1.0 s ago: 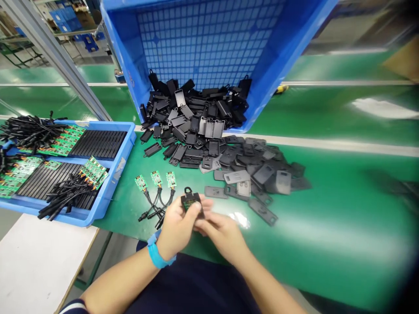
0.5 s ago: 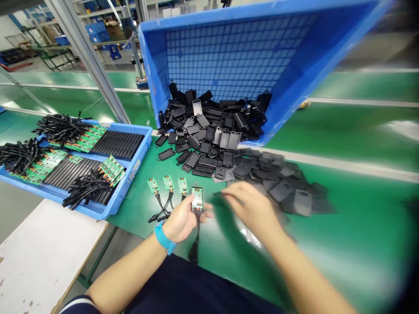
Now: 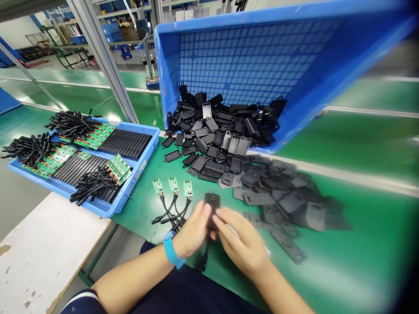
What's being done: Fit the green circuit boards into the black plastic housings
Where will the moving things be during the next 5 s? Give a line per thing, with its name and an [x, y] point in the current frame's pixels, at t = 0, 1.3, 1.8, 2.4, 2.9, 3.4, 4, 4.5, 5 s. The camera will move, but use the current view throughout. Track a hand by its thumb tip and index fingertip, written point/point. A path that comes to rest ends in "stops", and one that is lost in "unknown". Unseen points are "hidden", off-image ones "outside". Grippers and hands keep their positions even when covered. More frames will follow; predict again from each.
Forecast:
green circuit board with cable: [188, 188] [188, 188] [200, 183] [201, 199] [201, 202] [200, 202] [193, 205] [187, 198] hidden
black plastic housing: [173, 156] [172, 157] [170, 191] [198, 197] [200, 202] [199, 202] [193, 205] [186, 198] [213, 206]
black plastic cover: [230, 181] [230, 181] [230, 181] [230, 181] [230, 181] [230, 181] [230, 181] [227, 179] [216, 204]
left hand: [210, 205]/[218, 208] [170, 151]/[168, 151] [167, 190]/[164, 182] [188, 189]/[199, 183] [202, 195]/[201, 189] [203, 195]/[200, 192] [194, 194]/[194, 191] [190, 201]/[189, 198] [218, 214]/[219, 204]
right hand: [222, 229]/[213, 220] [229, 208]/[228, 210] [207, 201]/[207, 209] [217, 215]/[218, 227] [213, 215]/[214, 229] [210, 220]/[210, 223] [204, 214]/[203, 220] [230, 181]/[226, 180] [223, 198]/[222, 200]

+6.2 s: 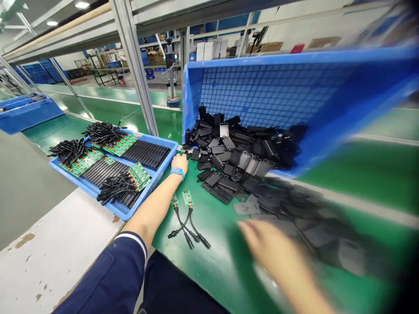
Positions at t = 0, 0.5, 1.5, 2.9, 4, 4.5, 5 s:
green circuit board with cable: [187, 198] [208, 193] [212, 215] [212, 221] hidden hidden hidden
black plastic housing: [185, 157] [174, 201] [210, 213] [213, 220] [220, 218] [241, 239] hidden
black plastic cover: hidden hidden hidden [245, 205] [221, 215] [242, 236] hidden
left hand: [191, 155]/[188, 152] [170, 195]/[174, 188] [211, 207]/[207, 195] [219, 215]/[215, 204] [224, 222]/[228, 216] [249, 253]/[239, 217] [215, 180]/[211, 182]
right hand: [230, 221]/[231, 225] [218, 213]/[214, 221] [221, 232]/[221, 246] [219, 233]/[217, 241] [222, 239]/[225, 210] [256, 233]/[248, 235] [237, 225]/[235, 219]

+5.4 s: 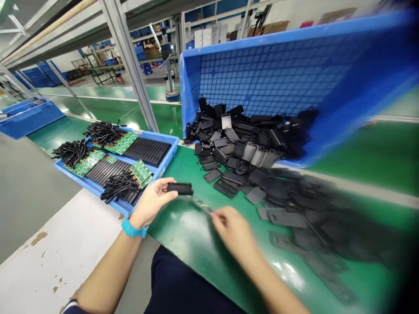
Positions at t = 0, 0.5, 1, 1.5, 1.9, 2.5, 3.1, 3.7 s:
green circuit board with cable: [188, 200] [211, 209] [212, 213] [211, 212] [211, 212] [208, 211] [183, 194] [213, 204]
black plastic housing: [179, 188] [206, 210] [213, 215] [212, 214] [212, 213] [209, 213] [183, 195] [213, 215]
left hand: [179, 191]/[176, 178] [195, 192]/[207, 192] [218, 210]/[212, 192] [218, 209]/[214, 199] [215, 209]/[212, 199] [213, 210]/[210, 200] [187, 192]/[188, 189] [214, 206]/[220, 217]
right hand: [212, 214]/[211, 218] [227, 236]/[229, 240] [224, 236]/[225, 244] [224, 235]/[223, 242] [224, 232]/[222, 238] [219, 230]/[219, 237] [214, 206]/[213, 205] [243, 230]/[224, 219]

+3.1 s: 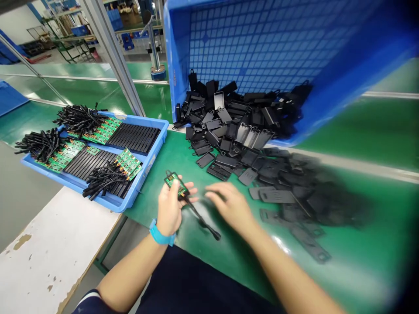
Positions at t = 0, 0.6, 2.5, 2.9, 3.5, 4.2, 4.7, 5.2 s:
green circuit board with cable: [176, 185] [210, 194] hidden hidden hidden hidden hidden hidden
black plastic housing: [176, 185] [209, 204] hidden hidden hidden hidden hidden hidden
strip of four green circuit boards with cables: [128, 163] [128, 163] [128, 164] [152, 183] [218, 197] stops
left hand: [180, 182]/[181, 178] [209, 193]/[216, 203] [127, 163]/[119, 152] [144, 180]/[144, 186] [207, 185]/[214, 191] [202, 180]/[212, 185] [206, 182]/[220, 185] [216, 197]/[223, 191]
right hand: [209, 192]/[207, 191] [239, 214]/[220, 206] unknown

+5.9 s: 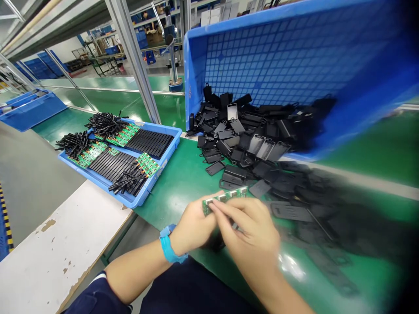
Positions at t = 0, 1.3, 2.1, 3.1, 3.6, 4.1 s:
strip of four green circuit boards with cables: [225, 201] [226, 207] [226, 212] [226, 219] [227, 216] [231, 214]
left hand: [225, 208]/[234, 195] [226, 215]/[233, 201] [226, 220]/[235, 205] [226, 225]/[233, 216] [224, 220]/[227, 208] [227, 211]/[234, 209]
right hand: [219, 209]/[213, 204] [231, 210]/[228, 214] [243, 209]/[240, 206] [257, 207]/[252, 206] [269, 220]/[266, 229] [289, 248]/[283, 236]

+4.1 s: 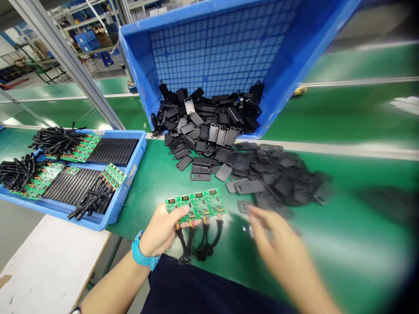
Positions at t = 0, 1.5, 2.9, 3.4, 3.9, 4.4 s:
green circuit board with cable: hidden [200, 195] [190, 194] [185, 194] [190, 194] [191, 197]
black plastic housing: [184, 162] [184, 162] [188, 194] [186, 194] [191, 194] [182, 194]
left hand: [190, 205]/[197, 200] [149, 188]/[145, 184] [185, 192]/[185, 187] [183, 189]/[186, 186] [195, 203]/[194, 186] [186, 203]/[186, 180]
right hand: [246, 220]/[242, 210] [160, 192]/[164, 180] [202, 209]/[204, 216] [196, 208]/[197, 212] [203, 209]/[207, 221] [209, 212]/[210, 222]

